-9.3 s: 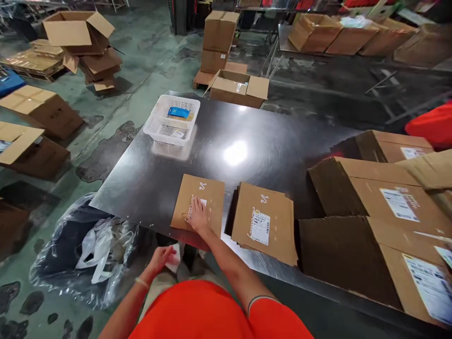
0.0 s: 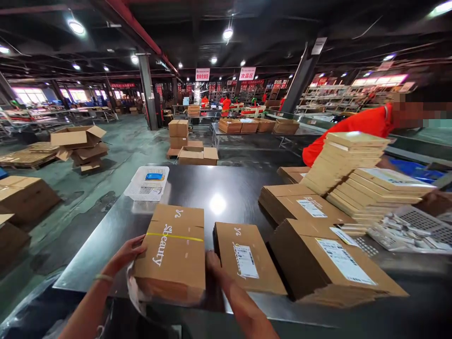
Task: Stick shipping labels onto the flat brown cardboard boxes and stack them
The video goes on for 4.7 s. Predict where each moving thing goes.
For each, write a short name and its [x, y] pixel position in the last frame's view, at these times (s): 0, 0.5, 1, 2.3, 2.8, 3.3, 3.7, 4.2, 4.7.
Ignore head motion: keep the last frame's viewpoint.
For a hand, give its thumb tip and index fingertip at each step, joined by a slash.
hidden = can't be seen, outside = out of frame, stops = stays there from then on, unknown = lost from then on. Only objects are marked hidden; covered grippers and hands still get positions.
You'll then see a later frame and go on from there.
strip of white shipping labels: [133, 287] [146, 262] [143, 267] outside outside outside outside [139, 334] [154, 333]
yellow plastic strap: [175, 236] [175, 236] [175, 236] [31, 301] outside outside stops
left hand: [147, 250]/[151, 242] [190, 247]/[190, 235] [192, 249]/[191, 235] [52, 303]/[61, 316] outside outside [91, 331]/[98, 317] outside/[135, 299] [158, 333]/[160, 301]

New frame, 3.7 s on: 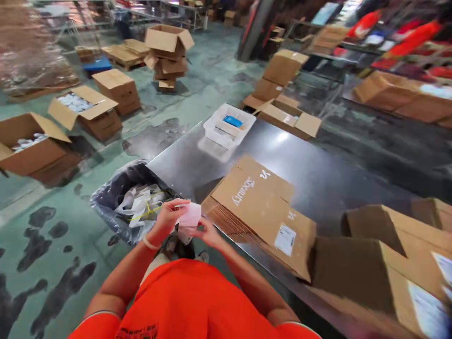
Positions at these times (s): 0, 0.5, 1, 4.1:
strip of white shipping labels: [189, 218] [211, 228] [223, 236] hidden
left hand: [190, 208]/[189, 202] [216, 234]/[207, 207] [233, 240]/[230, 222] unknown
right hand: [189, 229]/[188, 224] [216, 222]/[219, 220] [225, 231]/[225, 226] unknown

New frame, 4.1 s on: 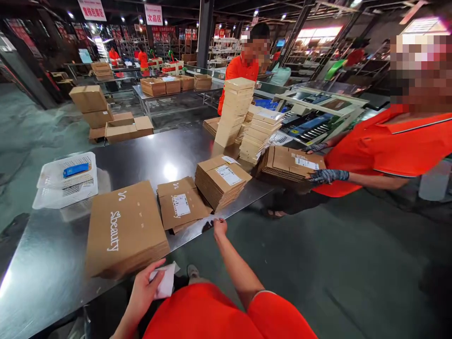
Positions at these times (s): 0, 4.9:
flat brown cardboard box: [182, 202] [207, 203]
short stack of labelled flat boxes: [183, 207] [209, 206]
white shipping label: [181, 205] [207, 205]

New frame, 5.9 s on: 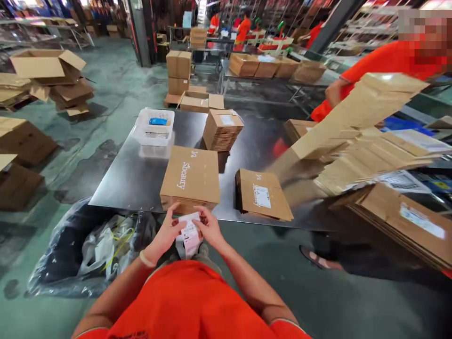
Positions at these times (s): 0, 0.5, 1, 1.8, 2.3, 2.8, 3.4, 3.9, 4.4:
strip of white shipping labels: [189, 234] [186, 223] [185, 212] [165, 218] [194, 226] [177, 225] [183, 226] [185, 212] [183, 215]
flat brown cardboard box: [191, 173] [191, 173] [191, 173] [191, 173] [258, 188] [263, 195] stops
white shipping label: hidden [186, 214] [187, 208] [191, 176] [259, 190] [257, 196] stops
white shipping label: hidden hidden hidden hidden hidden hidden [182, 217] [191, 179] [188, 180]
left hand: [185, 219]/[182, 208] [191, 222]/[190, 206] [191, 222]/[191, 214] [166, 195]/[165, 187] [199, 221]/[200, 215] [169, 207]/[165, 203] [188, 221]/[184, 213] [192, 221]/[190, 218] unknown
right hand: [192, 225]/[191, 213] [190, 214]/[190, 211] [196, 196]/[194, 199] [193, 170]/[201, 161] [283, 197]/[281, 197] [185, 235]/[187, 232] [186, 219]/[184, 217] [198, 170]/[198, 171] [186, 176]/[193, 165]

